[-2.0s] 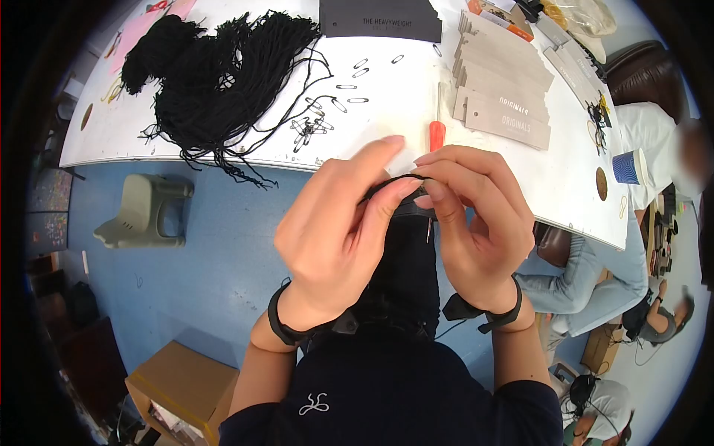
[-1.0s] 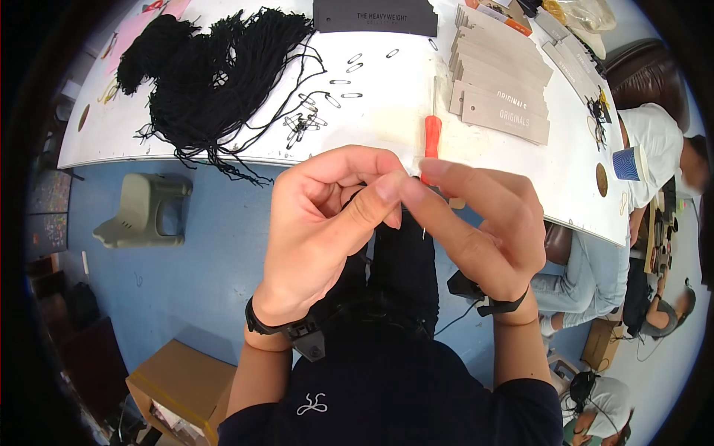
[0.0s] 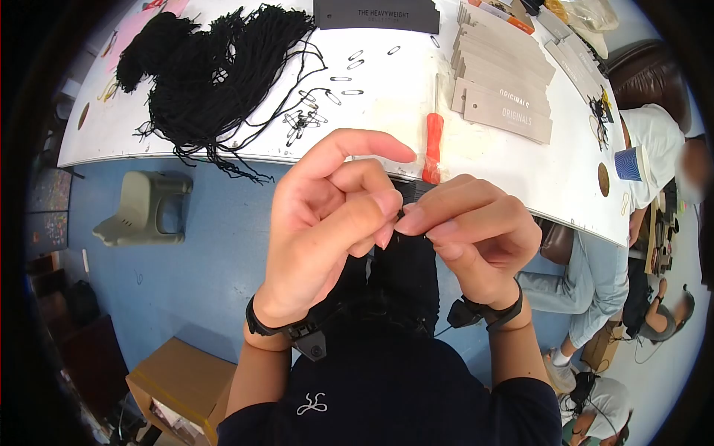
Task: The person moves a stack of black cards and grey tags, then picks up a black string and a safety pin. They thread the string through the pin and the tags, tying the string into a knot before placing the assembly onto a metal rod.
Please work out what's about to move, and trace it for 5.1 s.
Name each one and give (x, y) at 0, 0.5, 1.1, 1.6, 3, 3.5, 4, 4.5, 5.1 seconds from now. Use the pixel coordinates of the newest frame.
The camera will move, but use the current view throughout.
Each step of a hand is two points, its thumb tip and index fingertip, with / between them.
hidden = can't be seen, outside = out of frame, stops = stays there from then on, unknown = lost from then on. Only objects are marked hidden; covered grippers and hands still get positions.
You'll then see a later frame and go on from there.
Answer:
black string: (400, 214) (412, 249) (407, 252) (406, 270) (420, 222) (407, 270) (417, 283) (388, 314) hidden
black safety pin: hidden (421, 275) (411, 285) (414, 320) (459, 207) hidden hidden hidden hidden
grey paper tag: (507, 115) (507, 115) (507, 115) (507, 115) (507, 115) (507, 115) (507, 115) (507, 115) (527, 133)
left hand: (383, 197)/(401, 148) (401, 220)/(411, 160) (398, 220)/(408, 158) (395, 234)/(402, 166) (376, 207)/(365, 141) (379, 234)/(335, 141) (361, 264)/(368, 232) (376, 325)/(381, 292) (398, 274)/(419, 216)
right hand: (434, 245)/(443, 239) (424, 308)/(433, 304) (441, 306)/(441, 300) (424, 321)/(437, 319) (485, 209)/(460, 213) (470, 285)/(462, 282) (495, 323)/(499, 316) (509, 139)/(521, 108) (524, 145)/(538, 131)

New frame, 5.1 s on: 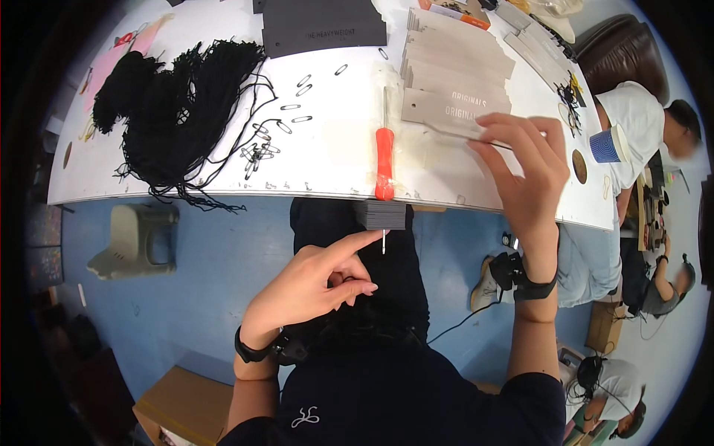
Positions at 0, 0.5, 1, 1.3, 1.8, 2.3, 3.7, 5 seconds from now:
black string: hidden hidden hidden (383, 270) (393, 241) (390, 235) (376, 265) (375, 269)
grey paper tag: (471, 136) (397, 257) (384, 240) (388, 245) (390, 238) (385, 232) hidden (334, 277)
left hand: (367, 289)/(381, 230) (359, 299)/(367, 271) (383, 304)/(387, 290) (387, 275)/(383, 261) (375, 245)/(372, 234) (361, 245)/(365, 240) (371, 296)/(370, 289) (361, 287)/(358, 256)
right hand: (480, 146)/(492, 130) (407, 262)/(420, 257) (402, 270)/(430, 251) (389, 287)/(388, 275) (406, 249)/(393, 257) (401, 245)/(387, 256) (390, 259)/(386, 248) (408, 260)/(411, 259)

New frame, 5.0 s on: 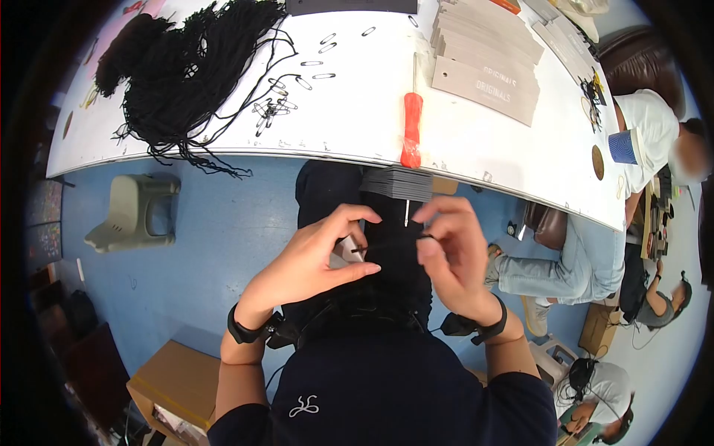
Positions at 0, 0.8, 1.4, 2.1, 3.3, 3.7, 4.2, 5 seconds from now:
grey paper tag: (348, 250) (463, 280) (568, 65) (564, 60) stops
black string: hidden hidden hidden hidden (177, 90) (286, 127) (224, 151) (302, 172)
long black string: hidden hidden hidden hidden hidden (283, 89) (265, 133) (265, 133)
left hand: (374, 263)/(372, 230) (418, 301)/(439, 251) unknown
right hand: (427, 238)/(431, 237) (510, 271)/(511, 273) (607, 104)/(599, 100) (579, 164)/(572, 134) (473, 200)/(458, 151) (300, 204)/(319, 39) (341, 203)/(317, 162) (342, 262)/(334, 260)

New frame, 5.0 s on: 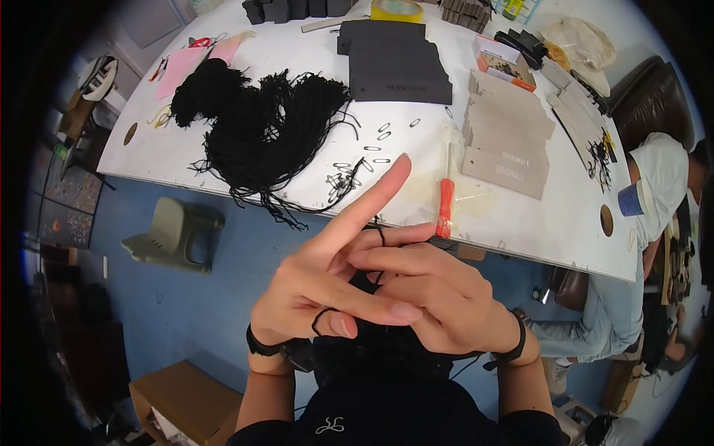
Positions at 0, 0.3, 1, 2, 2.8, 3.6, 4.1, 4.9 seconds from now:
black string: (379, 236) (447, 246) (390, 269) (422, 295) (423, 308) (439, 301) (433, 279) (397, 268)
left hand: (344, 361)/(403, 309) (315, 268)/(329, 239) (378, 227)/(428, 254) (423, 301)/(404, 329) (420, 312)/(392, 340) (386, 316)/(404, 308) (425, 288)/(429, 278) (411, 275)/(415, 273)
right hand: (392, 297)/(390, 293) (429, 311)/(431, 300) (398, 333)/(393, 327) (438, 296)/(426, 275) (430, 311)/(420, 296) (443, 295)/(440, 284) (433, 282)/(437, 272) (431, 280)/(432, 248)

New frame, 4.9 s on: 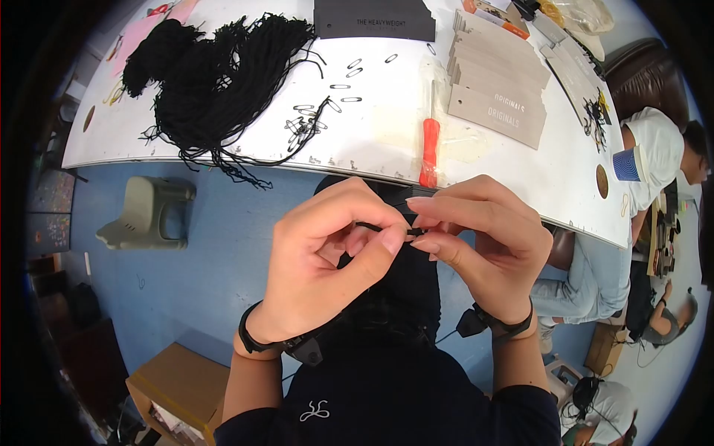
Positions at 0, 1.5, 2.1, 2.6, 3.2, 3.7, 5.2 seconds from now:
black string: (375, 227) (258, 191) (250, 190) (259, 187) (258, 190) (282, 189) (347, 165)
black safety pin: hidden hidden hidden hidden hidden (373, 128) (384, 149)
long black string: (299, 148) (299, 148) (295, 155) (282, 129) (288, 130) stops
bunch of safety pins: (303, 127) (303, 127) (303, 127) (303, 127) (331, 129) (365, 130) (357, 127)
left hand: (393, 236)/(398, 233) (278, 184)/(276, 178) (271, 185)/(267, 177) (277, 181)/(276, 172) (276, 185)/(275, 175) (303, 184)/(301, 176) (370, 163)/(366, 151)
right hand: (419, 241)/(419, 201) (355, 111)/(338, 86) (344, 105)/(342, 102) (312, 77)/(307, 64) (369, 148)/(337, 128) (400, 140)/(386, 120) (397, 162)/(406, 155)

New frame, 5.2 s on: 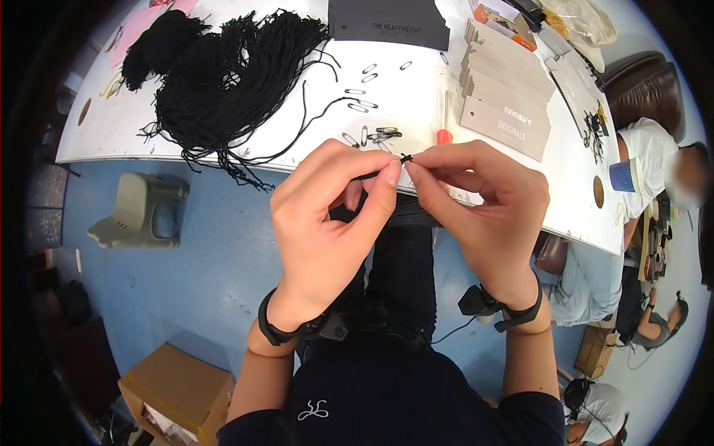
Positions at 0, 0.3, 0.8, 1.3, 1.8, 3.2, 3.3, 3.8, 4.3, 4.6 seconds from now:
black string: (368, 175) (371, 181) (374, 201) (339, 234) (344, 239) (390, 249) (390, 251) (381, 256) (362, 253) (375, 242)
black safety pin: (406, 161) (407, 168) (413, 189) (427, 189) (420, 196) hidden hidden (400, 261) (387, 288) (390, 278)
left hand: (391, 174)/(389, 162) (390, 177)/(392, 164) (399, 199)/(402, 187) (385, 224)/(385, 221) (386, 227)/(393, 228) (381, 255)/(387, 238) (382, 258)/(386, 241) (382, 268)/(388, 258) (384, 281)/(393, 264) (384, 265)/(398, 247)
right hand: (418, 174)/(428, 168) (416, 182)/(425, 172) (424, 203)/(422, 182) (441, 190)/(448, 188) (434, 197)/(439, 197) (405, 252)/(408, 263) (409, 249)/(410, 260) (410, 258)/(404, 252) (416, 255)/(412, 241) (422, 264)/(413, 237)

